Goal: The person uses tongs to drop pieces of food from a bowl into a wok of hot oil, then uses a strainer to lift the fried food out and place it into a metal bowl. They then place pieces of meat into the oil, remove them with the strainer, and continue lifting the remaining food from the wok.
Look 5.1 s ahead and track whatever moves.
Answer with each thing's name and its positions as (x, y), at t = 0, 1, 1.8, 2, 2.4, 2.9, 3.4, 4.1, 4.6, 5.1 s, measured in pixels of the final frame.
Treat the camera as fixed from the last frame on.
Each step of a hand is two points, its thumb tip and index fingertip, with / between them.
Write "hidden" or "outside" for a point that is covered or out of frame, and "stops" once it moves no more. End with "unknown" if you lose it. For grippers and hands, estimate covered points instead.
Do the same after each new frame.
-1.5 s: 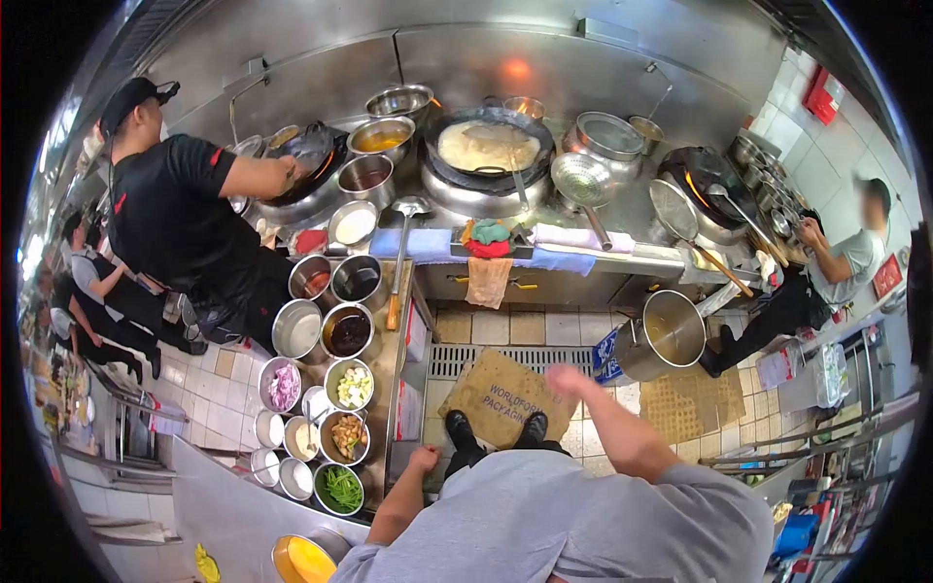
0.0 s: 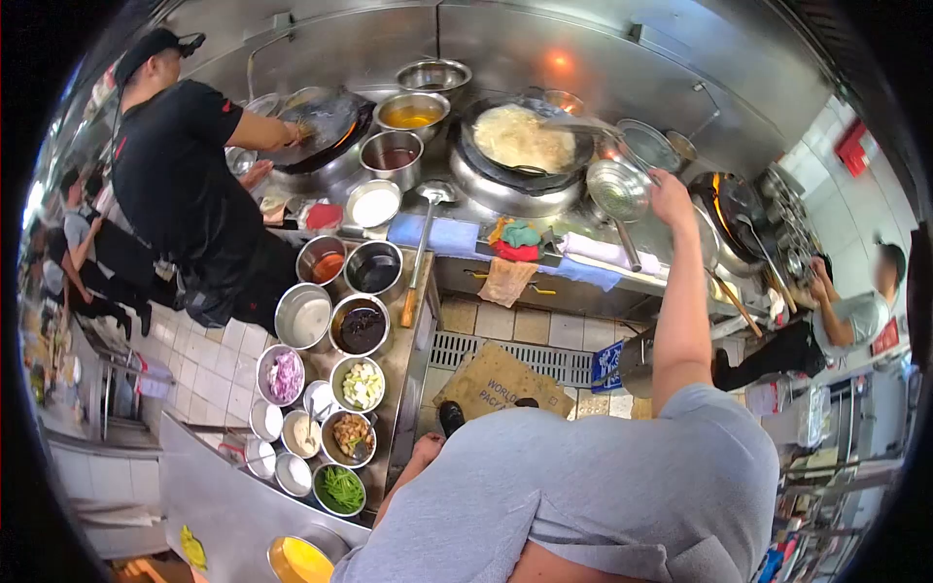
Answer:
wire mesh skimmer: (569, 124) (539, 143) stops
left hand: (443, 435)/(441, 435) (453, 440)/(452, 441) (487, 417)/(480, 415) (457, 458)/(450, 455) (433, 440)/(429, 439) unknown
right hand: (650, 180)/(645, 166) (550, 367)/(556, 357) (591, 437)/(588, 439) (573, 469)/(571, 471) (592, 457)/(589, 459) unknown

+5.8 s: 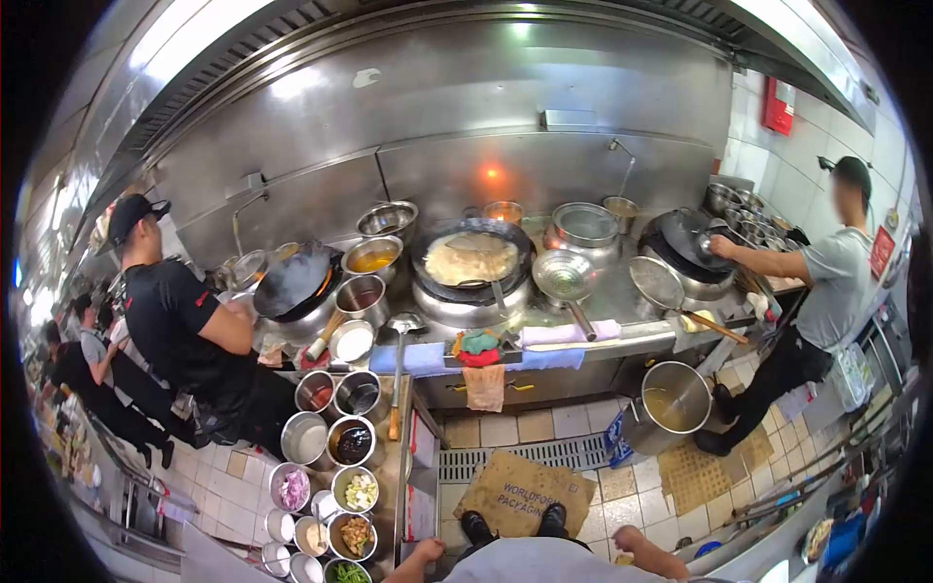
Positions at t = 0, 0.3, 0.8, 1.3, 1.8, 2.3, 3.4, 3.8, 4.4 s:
wire mesh skimmer: (483, 257) (483, 257) (483, 257) (483, 257) (483, 257) (483, 257) (464, 223) (442, 225) (415, 246)
left hand: (445, 543)/(443, 546) (459, 528)/(460, 532) (448, 537)/(450, 543) (460, 532)/(460, 540) (457, 534)/(457, 540) (459, 528)/(456, 538) (442, 516)/(445, 518) (444, 507)/(449, 506) (437, 506)/(442, 505)
right hand: (613, 543)/(614, 541) (575, 517)/(577, 521) (587, 522)/(590, 523) (582, 527)/(585, 527) (592, 526)/(593, 530) (586, 521)/(587, 523) (494, 255)/(497, 244) (487, 270)/(489, 266) (460, 278)/(465, 277)

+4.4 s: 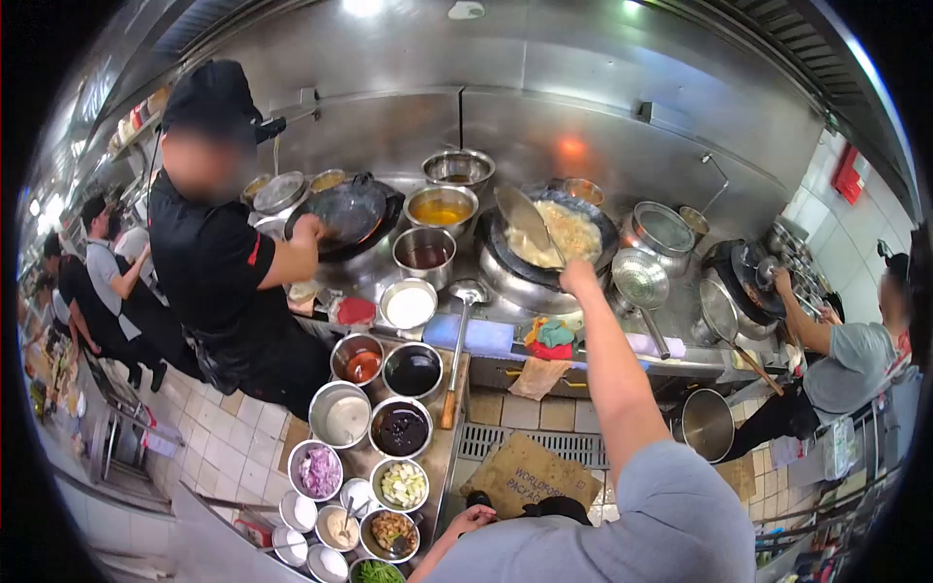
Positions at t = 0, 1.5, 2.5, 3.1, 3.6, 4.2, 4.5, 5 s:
wire mesh skimmer: (522, 217) (548, 201) (556, 211) (654, 290) stops
left hand: (489, 509)/(493, 507) (454, 478)/(464, 467) (463, 480)/(471, 468) (642, 444)/(626, 433) (846, 429)/(851, 403) (596, 522)/(585, 518) (541, 538)/(534, 536) (620, 507)/(612, 504)
right hand: (569, 268)/(571, 267) (588, 276)/(589, 273) (598, 284)/(596, 281) (684, 366)/(687, 345) (676, 409)/(674, 407) (655, 496)/(653, 498) (678, 491)/(672, 491) (662, 464)/(658, 466)

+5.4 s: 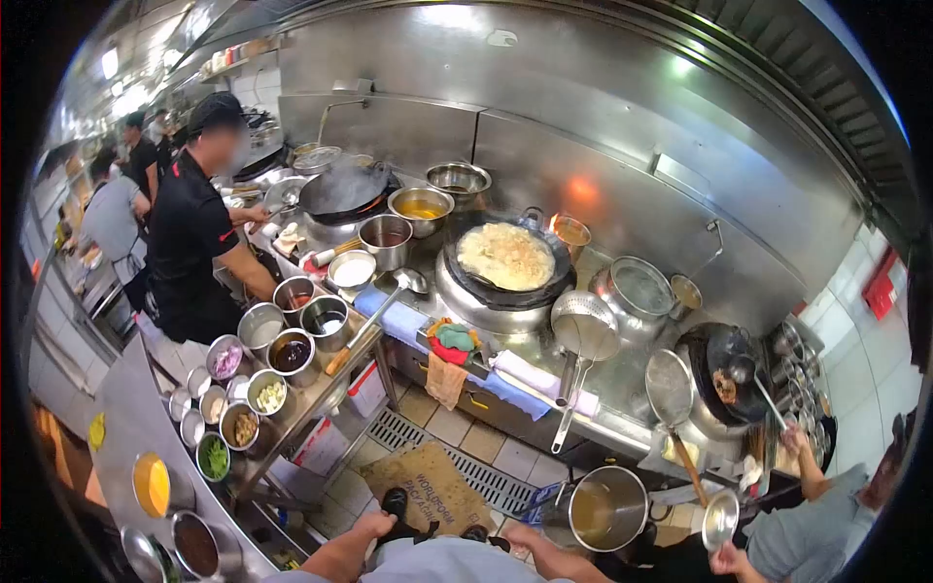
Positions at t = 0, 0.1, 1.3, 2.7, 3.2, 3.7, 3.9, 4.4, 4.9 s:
wire mesh skimmer: (588, 335) (588, 335) (588, 335) (588, 335) (590, 322) (658, 245) (641, 206) (558, 236) (563, 221)
perforated steel strainer: (583, 322) (583, 322) (583, 322) (583, 322) (584, 324) (603, 310) (556, 233) (467, 193) (491, 209)
left hand: (394, 512)/(388, 512) (391, 510)/(381, 510) (331, 491)/(328, 489) (493, 420)/(489, 400) (554, 381)/(557, 391) (576, 348)/(577, 352) (509, 284)/(517, 287) (433, 232)/(430, 234) (460, 249)/(456, 248)
right hand: (503, 528)/(507, 536) (491, 502)/(491, 509) (473, 579)/(470, 578) (499, 541)/(495, 544) (585, 397)/(598, 381) (682, 361)/(680, 353) (670, 310)/(666, 305) (579, 280)/(578, 284) (570, 275)/(570, 271)

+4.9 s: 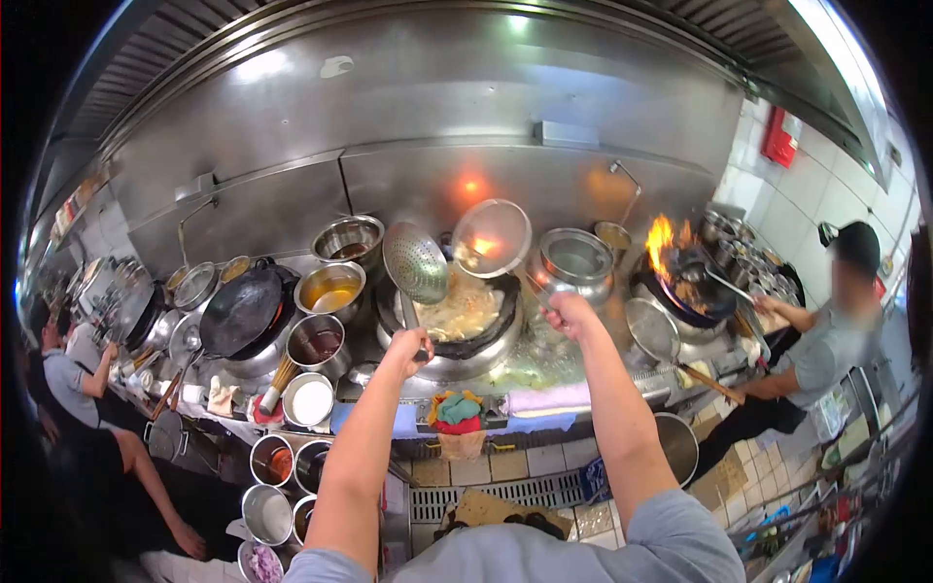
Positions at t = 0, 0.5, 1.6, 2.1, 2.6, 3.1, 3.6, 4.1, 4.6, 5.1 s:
wire mesh skimmer: (491, 238) (505, 272) (510, 287) (486, 233) (458, 291) (452, 283) (449, 295) (437, 298) (460, 245) (458, 267)
perforated steel strainer: (415, 262) (415, 258) (397, 269) (413, 282) (359, 261) (381, 261) (373, 262) (375, 260) (384, 273) (388, 255)
left hand: (428, 334)/(426, 336) (418, 317)/(414, 321) (395, 339)/(392, 342) (399, 340)/(406, 342) (346, 339)/(356, 338) (376, 332)/(386, 332) (375, 328)/(384, 327) (371, 329)/(379, 329) (390, 340)/(389, 342) (381, 315)/(391, 316)
right hand: (552, 300)/(550, 296) (489, 338)/(495, 332) (503, 363)/(514, 353) (548, 334)/(544, 323) (567, 310)/(564, 313) (552, 321)/(546, 321) (523, 347)/(517, 346) (500, 352)/(502, 353) (521, 313)/(517, 308) (537, 331)/(530, 324)

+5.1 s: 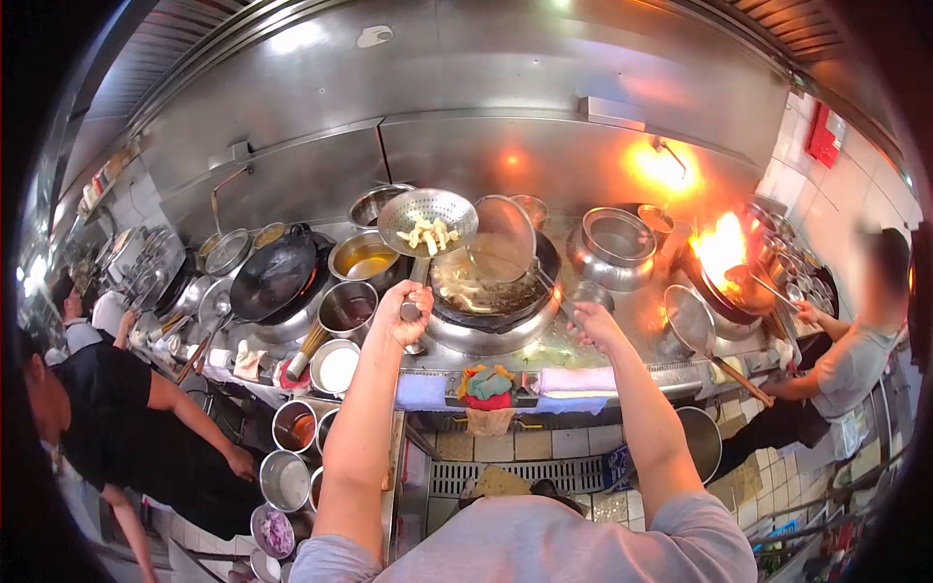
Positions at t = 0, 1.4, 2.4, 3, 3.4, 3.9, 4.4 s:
wire mesh skimmer: (499, 239) (510, 263) (500, 261) (479, 262) (498, 242) (524, 210) (497, 257)
perforated steel strainer: (427, 223) (399, 246) (418, 211) (411, 237) (405, 243) (441, 223) (415, 204)
left hand: (418, 282)/(428, 283) (398, 320)/(397, 323) (400, 286)/(408, 288) (395, 308)/(405, 308) (405, 315)/(405, 316) (422, 284)/(428, 285) (401, 265)/(408, 266)
right hand: (577, 308)/(570, 301) (582, 311)/(582, 312) (607, 297)/(601, 289) (559, 318)/(556, 320) (568, 306)/(567, 308) (571, 276)/(569, 270) (557, 295)/(554, 293)

